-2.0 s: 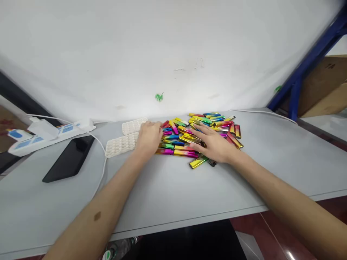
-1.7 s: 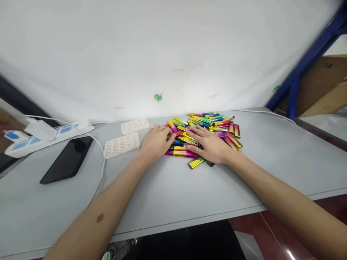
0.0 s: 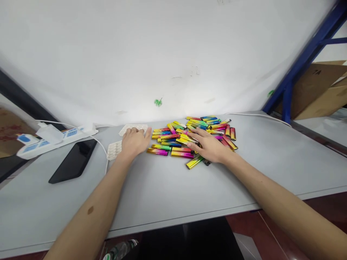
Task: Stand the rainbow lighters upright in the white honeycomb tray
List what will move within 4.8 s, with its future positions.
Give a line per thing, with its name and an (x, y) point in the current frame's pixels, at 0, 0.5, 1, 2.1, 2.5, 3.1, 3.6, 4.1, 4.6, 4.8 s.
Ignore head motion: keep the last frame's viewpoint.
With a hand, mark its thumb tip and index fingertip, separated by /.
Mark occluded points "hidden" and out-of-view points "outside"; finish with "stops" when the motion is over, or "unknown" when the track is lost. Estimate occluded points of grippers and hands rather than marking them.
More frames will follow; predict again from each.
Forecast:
white honeycomb tray: (117, 149) (132, 144) (145, 167) (186, 165) (185, 166) (185, 167) (184, 167) (180, 166) (181, 168) (183, 168)
green and gold lighter: (195, 162) (195, 162) (192, 162) (211, 130) (208, 136) (209, 134) (213, 133) (205, 134) (183, 148) (179, 150)
left hand: (150, 129)/(144, 134) (138, 147)/(133, 148) (149, 178)/(149, 174) (189, 163)/(191, 158) (186, 158)/(186, 155) (184, 157)/(185, 152) (187, 163)/(185, 154) (176, 181)/(175, 157) (177, 184)/(170, 157) (178, 184)/(170, 159)
right hand: (189, 145)/(186, 133) (197, 134)/(199, 141) (193, 169)/(188, 166) (209, 122)/(206, 129) (208, 120)/(205, 130) (207, 122)/(208, 139) (210, 121)/(211, 138) (207, 123)/(201, 134) (186, 148)/(187, 143) (180, 151)/(184, 145)

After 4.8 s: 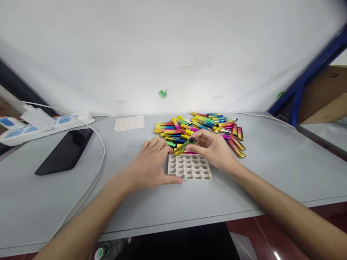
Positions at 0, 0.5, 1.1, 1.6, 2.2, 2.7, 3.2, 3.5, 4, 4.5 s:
green and gold lighter: (184, 147) (169, 148) (173, 150) (171, 150) (170, 151) (169, 150) stops
silver and gold lighter: (222, 160) (222, 160) (222, 160) (222, 160) (219, 162) (213, 128) (213, 134) (216, 133) (212, 132) (187, 145)
left hand: (182, 183)/(173, 156) (182, 184)/(174, 155) (183, 185)/(170, 161) (182, 183)/(169, 160) (173, 158)/(165, 160) (172, 158)/(169, 158) (173, 147)/(171, 143) (174, 153)/(174, 147) stops
right hand: (186, 148)/(191, 142) (170, 151)/(164, 139) (174, 152)/(168, 143) (200, 136)/(197, 139) (224, 164)/(216, 158) (210, 125)/(210, 133) (210, 122)/(212, 141) (214, 117)/(209, 139) (210, 119)/(202, 137) (189, 145)/(189, 143)

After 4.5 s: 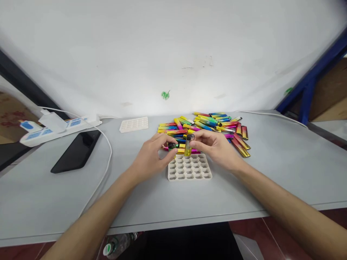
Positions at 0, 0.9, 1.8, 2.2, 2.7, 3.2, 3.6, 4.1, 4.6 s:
white honeycomb tray: (189, 167) (189, 167) (187, 175) (188, 175) (187, 175) (187, 172) stops
green and gold lighter: (172, 148) (172, 150) (168, 156) (170, 156) stops
silver and gold lighter: (189, 144) (180, 150) (177, 156) (179, 157) (178, 157) stops
pink and gold lighter: (191, 152) (191, 152) (188, 151) (190, 152) (199, 148) (210, 133) (204, 141) (209, 139) (206, 142)
left hand: (176, 150)/(177, 145) (179, 154)/(176, 150) (178, 165)/(172, 162) (179, 165)/(175, 162) (180, 164)/(174, 162) (181, 162)/(172, 159) (181, 161)/(173, 159) (183, 163)/(176, 159) (183, 161)/(177, 159)
right hand: (191, 144)/(191, 143) (200, 135)/(196, 139) (192, 152)/(192, 152) (194, 157)/(193, 152) (196, 147)/(197, 149) (209, 122)/(208, 130) (202, 127)/(197, 143) (204, 130)/(209, 147) (202, 132)/(205, 150)

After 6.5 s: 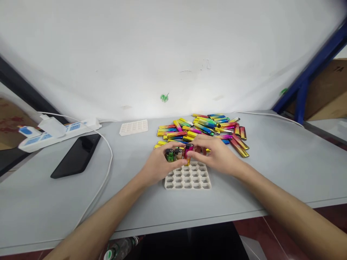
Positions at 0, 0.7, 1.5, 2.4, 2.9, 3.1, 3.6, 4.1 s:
pink and gold lighter: (189, 152) (180, 154) stops
red and gold lighter: hidden (195, 148) (207, 137) (209, 140) (211, 140) (210, 140) (200, 145) (189, 152)
left hand: (188, 160)/(185, 146) (182, 160)/(180, 149) (184, 158)/(181, 152) (184, 160)/(181, 153) (184, 159)/(181, 155) (183, 159)/(181, 155) (185, 160)/(184, 152) (185, 158)/(184, 151)
right hand: (189, 153)/(194, 156) (196, 153)/(194, 147) (206, 125)/(200, 135) (205, 125)/(203, 146) (206, 126)/(208, 146) (205, 129)/(208, 146) (197, 136)/(195, 148) (190, 151)/(192, 147)

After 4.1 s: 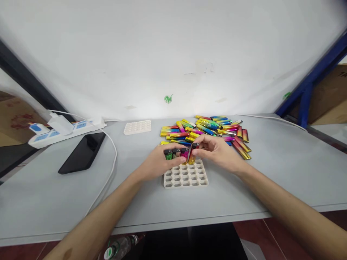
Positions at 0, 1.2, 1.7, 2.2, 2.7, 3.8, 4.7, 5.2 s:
silver and gold lighter: hidden (213, 150) (210, 133) (216, 139) (216, 139) (216, 140) (208, 142) (201, 152)
left hand: (188, 158)/(187, 151) (188, 156)/(187, 151) (187, 156)/(186, 153) (186, 156)/(185, 158) (186, 157)/(182, 161) (187, 156)/(187, 156) (178, 145)/(179, 142) (185, 159)/(183, 148)
right hand: (193, 151)/(194, 148) (211, 154)/(208, 150) (212, 131)/(216, 134) (209, 132)/(204, 133) (215, 123)/(208, 139) (211, 132)/(205, 142) (206, 135)/(204, 140) (200, 149)/(202, 146)

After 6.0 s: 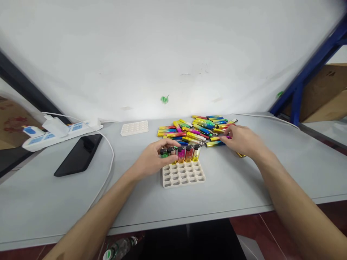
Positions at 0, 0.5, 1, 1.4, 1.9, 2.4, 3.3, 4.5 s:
white honeycomb tray: (183, 173) (183, 173) (183, 173) (183, 173) (183, 173) (188, 169) (191, 168) (197, 168)
green and gold lighter: (164, 153) (164, 154) (164, 154) (165, 155) (165, 155) (171, 152) (174, 152) (181, 154)
silver and gold lighter: (173, 153) (172, 153) (172, 153) (173, 154) (174, 155) (179, 151) (181, 151) (187, 152)
pink and gold lighter: (182, 154) (181, 154) (181, 154) (181, 154) (182, 154) (186, 150) (189, 150) hidden
red and gold lighter: (189, 153) (189, 153) (189, 153) (189, 153) (190, 153) (193, 149) (196, 149) hidden
silver and gold lighter: (196, 152) (196, 152) (196, 153) (196, 152) (197, 152) (201, 148) (203, 148) hidden
blue and gold lighter: (215, 143) (216, 143) (215, 137) (220, 131) (221, 130) (218, 134) (222, 134) (194, 150)
left hand: (178, 157)/(179, 148) (178, 156)/(178, 147) (179, 158)/(179, 147) (179, 163)/(177, 150) (178, 163)/(174, 155) (180, 159)/(174, 155) (177, 160)/(167, 160) (177, 163)/(175, 163)
right hand: (223, 137)/(225, 136) (223, 147)/(219, 142) (215, 138)/(217, 136) (218, 121)/(214, 121) (223, 117)/(216, 130) (222, 119)/(216, 140) (220, 122)/(222, 138) (198, 155)/(198, 145)

